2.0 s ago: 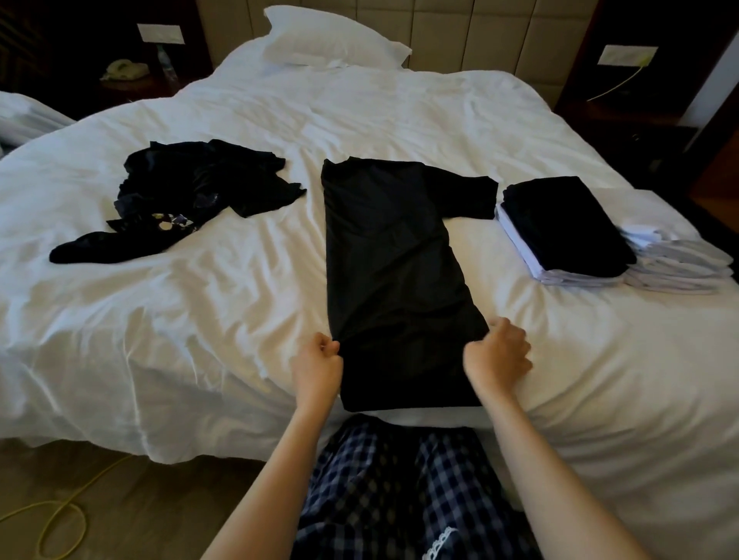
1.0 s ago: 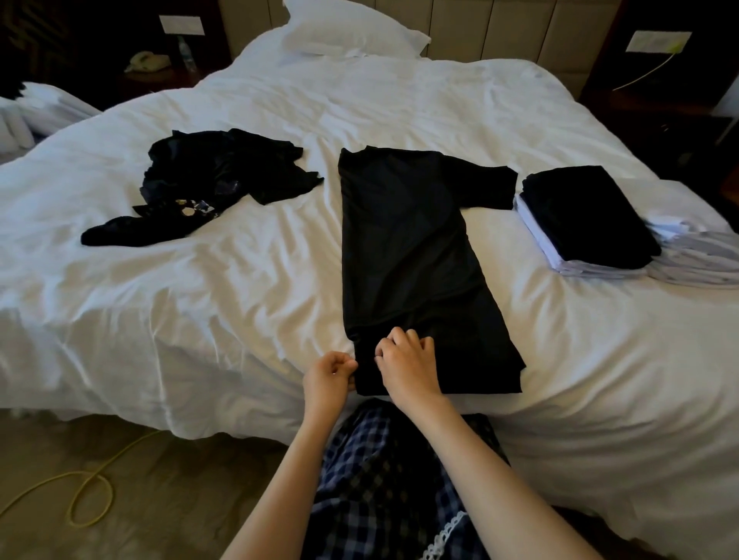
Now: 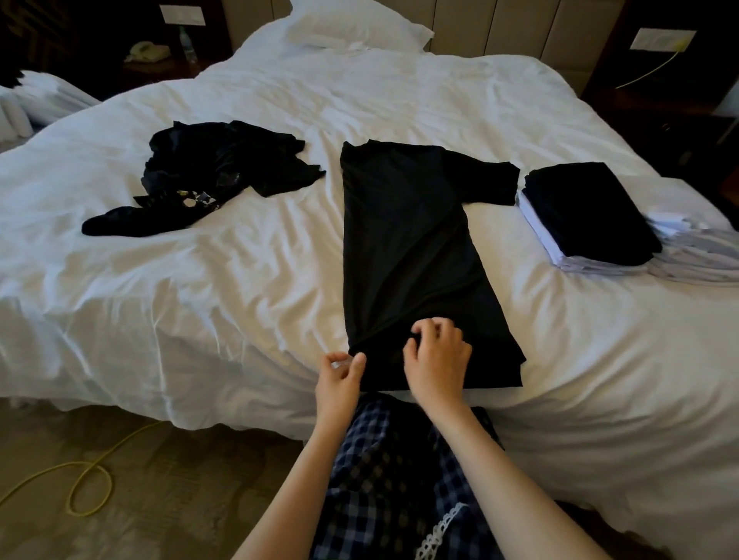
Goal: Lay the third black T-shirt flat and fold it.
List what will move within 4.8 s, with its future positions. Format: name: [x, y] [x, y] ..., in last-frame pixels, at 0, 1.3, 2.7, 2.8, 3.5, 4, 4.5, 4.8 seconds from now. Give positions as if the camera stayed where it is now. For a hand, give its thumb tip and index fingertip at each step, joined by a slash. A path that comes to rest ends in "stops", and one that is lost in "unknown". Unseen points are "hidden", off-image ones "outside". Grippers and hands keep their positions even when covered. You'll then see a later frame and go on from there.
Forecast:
left hand: [358, 353]/[350, 356] [348, 378]/[349, 386] [401, 330]/[407, 305] [387, 339]/[383, 322] [379, 370]/[351, 355] [361, 386]/[370, 350] [360, 393]/[379, 381] [352, 396]/[359, 390]
right hand: [407, 349]/[412, 340] [498, 322]/[497, 324] [430, 374]/[415, 341] [426, 366]/[416, 344] [408, 379]/[395, 382] [432, 322]/[423, 279] [520, 368]/[501, 358] [528, 341]/[525, 343]

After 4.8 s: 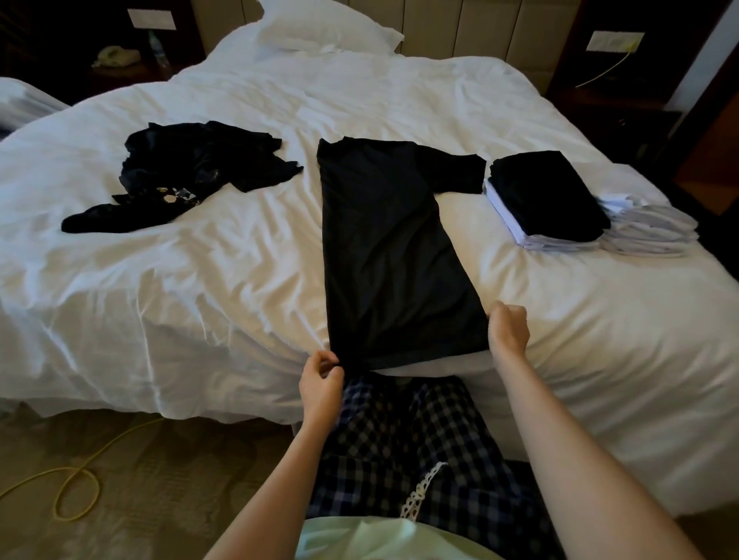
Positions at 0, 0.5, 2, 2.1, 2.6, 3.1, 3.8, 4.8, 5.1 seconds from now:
black T-shirt: [389, 248] [389, 257] [390, 240] [391, 239] [387, 235] [379, 228] [381, 237] [384, 246] [385, 245]
left hand: [335, 369]/[342, 362] [342, 355]/[325, 348] [402, 188]/[397, 177] [403, 189]/[396, 178] [394, 178]/[394, 171] [370, 172]/[369, 170] [367, 196]/[354, 170] [347, 269]/[341, 250] [351, 302]/[322, 276]
right hand: [494, 310]/[492, 312] [460, 345]/[471, 345] [441, 180]/[437, 183] [439, 175]/[437, 175] [432, 158]/[439, 160] [368, 184]/[370, 167] [391, 197]/[391, 181] [384, 272]/[384, 254] [417, 291]/[433, 267]

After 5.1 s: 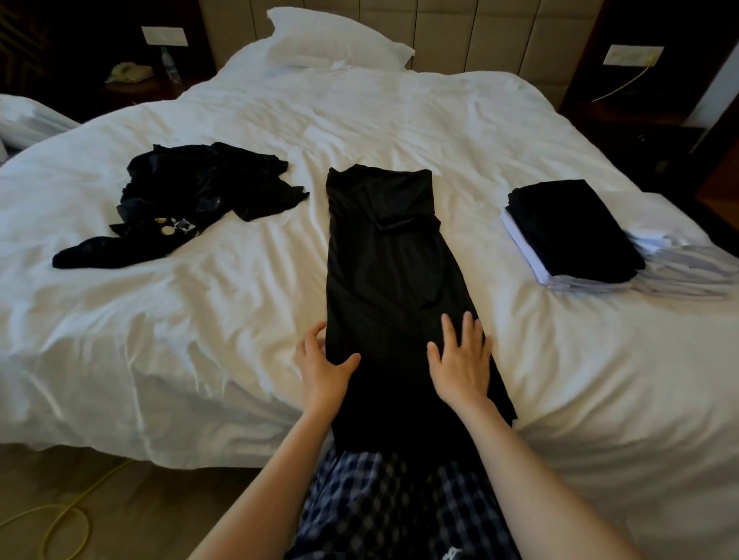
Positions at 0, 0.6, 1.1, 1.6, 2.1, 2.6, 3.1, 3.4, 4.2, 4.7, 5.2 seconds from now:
black T-shirt: [395, 289] [399, 291] [393, 267] [391, 263] [391, 265] [388, 269] [387, 262] [390, 251] [399, 296] [399, 298] [398, 290]
left hand: [358, 352]/[326, 322] [357, 380]/[370, 374] [344, 304]/[348, 312] [336, 312]/[329, 330] [351, 251]/[329, 244] [352, 218]/[320, 206] [354, 184]/[343, 190] [351, 172]/[344, 170] [338, 265]/[354, 259] [345, 220]/[331, 224] [352, 219]/[343, 223]
right hand: [430, 340]/[448, 311] [456, 355]/[475, 312] [458, 324]/[452, 314] [462, 309]/[475, 324] [425, 255]/[446, 243] [415, 209]/[421, 209] [409, 189]/[423, 194] [413, 178]/[417, 172] [452, 248]/[430, 236] [455, 228]/[450, 231] [428, 232]/[434, 230]

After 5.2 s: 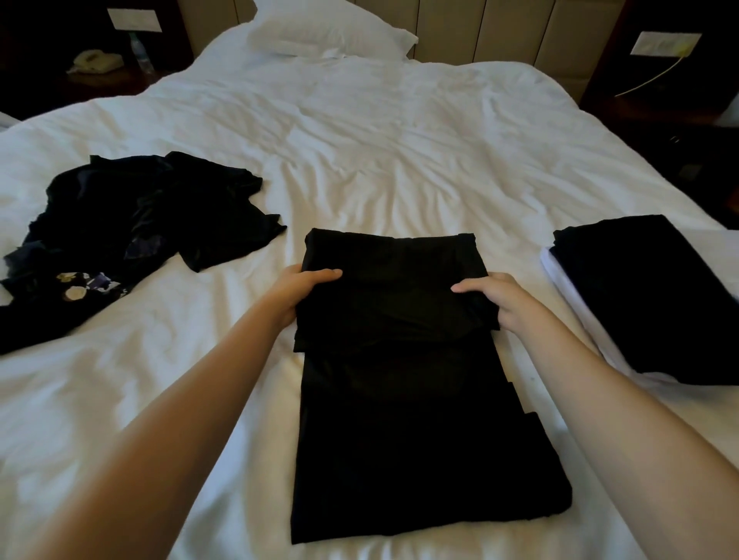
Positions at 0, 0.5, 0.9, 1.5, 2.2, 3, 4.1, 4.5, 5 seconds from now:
black T-shirt: [406, 375] [413, 375] [425, 428] [423, 438] [413, 424] [423, 476] [704, 304] [649, 288] [639, 299]
left hand: [341, 275]/[330, 274] [329, 310]/[327, 291] [313, 450]/[327, 438] [278, 442]/[324, 415] [349, 438]/[295, 390] outside/[373, 496] [660, 268]/[656, 249] [628, 260]/[609, 263] [683, 254]/[664, 214]
right hand: [448, 292]/[455, 285] [486, 306]/[493, 291] [543, 406]/[536, 414] [544, 384]/[505, 374] [483, 412]/[532, 388] [514, 466]/[490, 457] outside [691, 308]/[698, 323] outside

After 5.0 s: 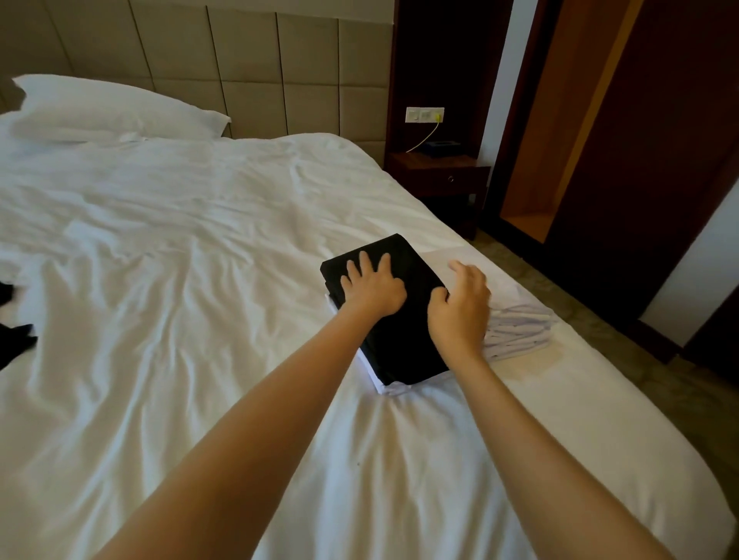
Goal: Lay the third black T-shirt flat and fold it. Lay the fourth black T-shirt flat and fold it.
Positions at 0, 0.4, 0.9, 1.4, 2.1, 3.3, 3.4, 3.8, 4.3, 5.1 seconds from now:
black T-shirt with gold print: [12, 338] [12, 338] [12, 338] [12, 338] [12, 338] outside outside outside [29, 447] [2, 466]
left hand: [394, 279]/[381, 250] [398, 318]/[386, 288] [368, 301]/[355, 271] [224, 304]/[208, 260] outside outside [9, 434]/[15, 446] [105, 520]/[82, 543] outside outside
right hand: [445, 285]/[457, 259] [399, 307]/[397, 286] [384, 289]/[381, 264] [274, 304]/[272, 268] [47, 382]/[49, 335] [43, 448]/[40, 420] [53, 436]/[56, 416] [68, 467]/[68, 466] [184, 470]/[200, 459] [102, 552]/[110, 454]

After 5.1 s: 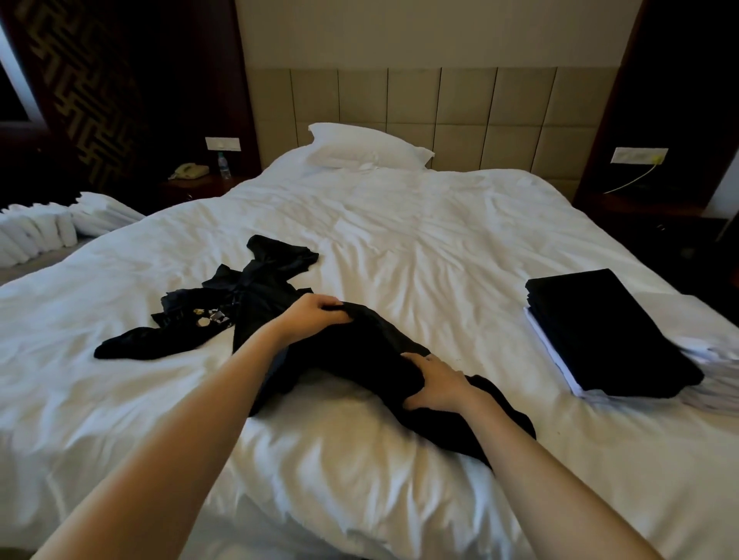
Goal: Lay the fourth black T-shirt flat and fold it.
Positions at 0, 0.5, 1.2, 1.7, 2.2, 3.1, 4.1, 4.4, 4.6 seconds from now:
black T-shirt with gold print: [352, 344] [366, 370] [354, 414] [333, 427] [303, 445] [331, 395] [316, 396] [358, 385] [383, 416]
left hand: [352, 316]/[354, 319] [337, 404]/[337, 402] unknown
right hand: [402, 406]/[399, 358] [463, 479]/[454, 456] [460, 418]/[496, 399] [402, 499]/[390, 494] [346, 417]/[347, 356] [438, 371]/[427, 354] [392, 330]/[400, 334] [450, 283]/[438, 268] [452, 295]/[459, 282]

